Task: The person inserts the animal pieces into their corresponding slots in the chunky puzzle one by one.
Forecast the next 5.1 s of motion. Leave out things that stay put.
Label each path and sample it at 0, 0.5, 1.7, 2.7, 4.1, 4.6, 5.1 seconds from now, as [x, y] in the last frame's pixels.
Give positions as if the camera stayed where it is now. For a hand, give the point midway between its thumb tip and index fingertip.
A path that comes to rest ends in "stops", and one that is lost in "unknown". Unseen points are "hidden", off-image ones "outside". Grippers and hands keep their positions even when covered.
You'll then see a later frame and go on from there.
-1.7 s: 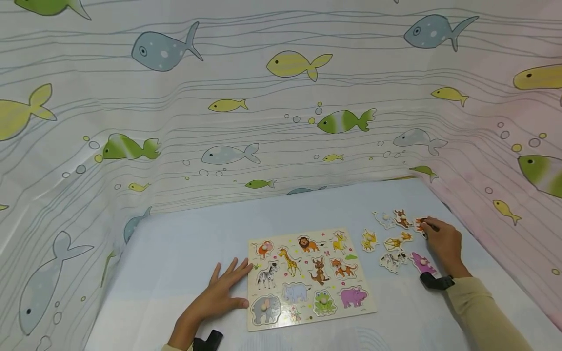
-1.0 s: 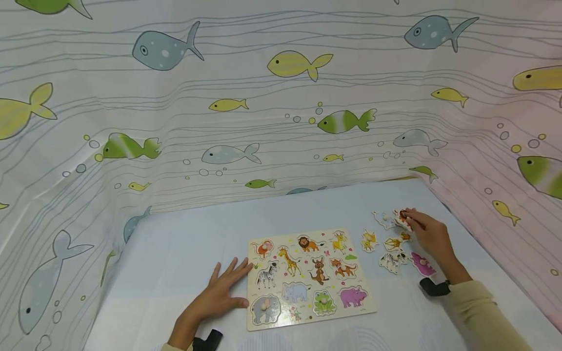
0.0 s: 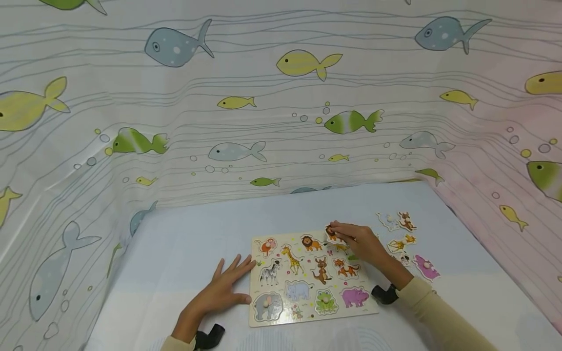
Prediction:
lion puzzle piece: [335, 235] [317, 240] [310, 242] stops
right hand: [330, 233] [312, 236] [306, 244] [312, 232] [422, 252] [421, 260] [420, 264]

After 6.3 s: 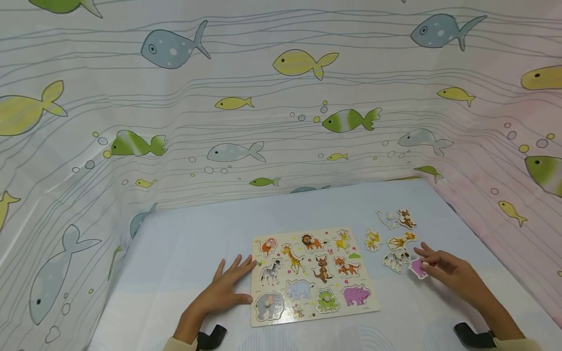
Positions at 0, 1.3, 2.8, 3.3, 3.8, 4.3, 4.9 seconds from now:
purple hippo puzzle piece: [421, 268] [352, 293] stops
zebra puzzle piece: [396, 259] [396, 259] [396, 259] [396, 259] [392, 259] [393, 261] [344, 258]
right hand: [419, 268] [349, 296] [350, 287] [398, 252] [395, 255] [395, 255] [341, 251]

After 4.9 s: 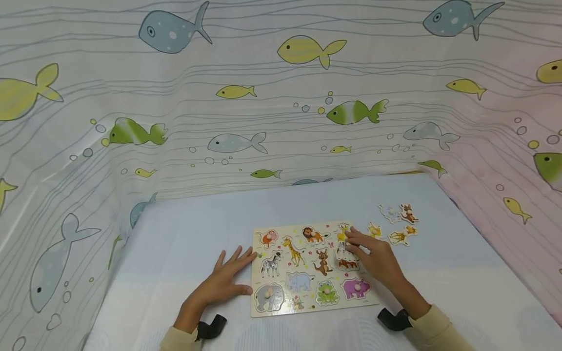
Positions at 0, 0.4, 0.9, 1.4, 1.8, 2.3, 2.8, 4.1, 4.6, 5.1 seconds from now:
zebra puzzle piece: [346, 253] [306, 254] [280, 257] [271, 265] [269, 267] [269, 268] [269, 267] stops
right hand: [343, 246] [303, 246] [276, 250] [265, 257] [263, 262] [261, 263] [261, 263] [389, 206] [410, 204] [409, 206]

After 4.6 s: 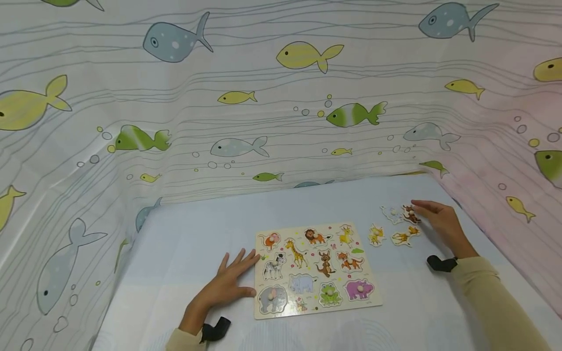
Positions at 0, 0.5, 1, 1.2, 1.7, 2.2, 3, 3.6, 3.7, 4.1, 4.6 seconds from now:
brown kangaroo puzzle piece: [410, 214] [410, 214] [409, 214] [410, 214] [410, 214] [406, 218] [363, 231] [334, 254] [331, 257] [324, 264] [324, 265]
right hand: [411, 204] [411, 207] [406, 210] [406, 211] [409, 210] [400, 215] [358, 234] [327, 248] [325, 252] [318, 257] [317, 266]

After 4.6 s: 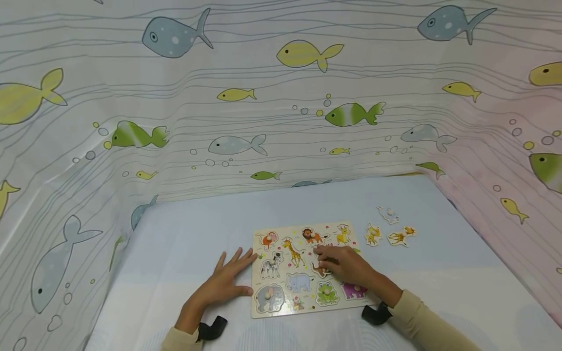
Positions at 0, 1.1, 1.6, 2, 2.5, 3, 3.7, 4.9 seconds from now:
right hand: [314, 265] [313, 261] [313, 261] [315, 265] [327, 247] [391, 227] [402, 232] [395, 229]

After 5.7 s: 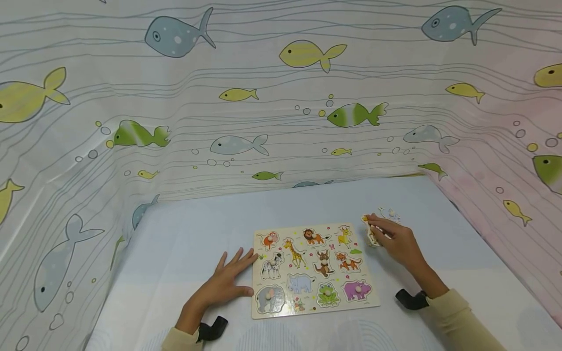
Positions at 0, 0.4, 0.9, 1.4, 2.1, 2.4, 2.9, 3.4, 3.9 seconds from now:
yellow giraffe puzzle piece: [372, 231] [343, 233] [317, 244] [303, 251] [297, 256] stops
right hand: [366, 226] [337, 229] [308, 237] [294, 246] [289, 253] stops

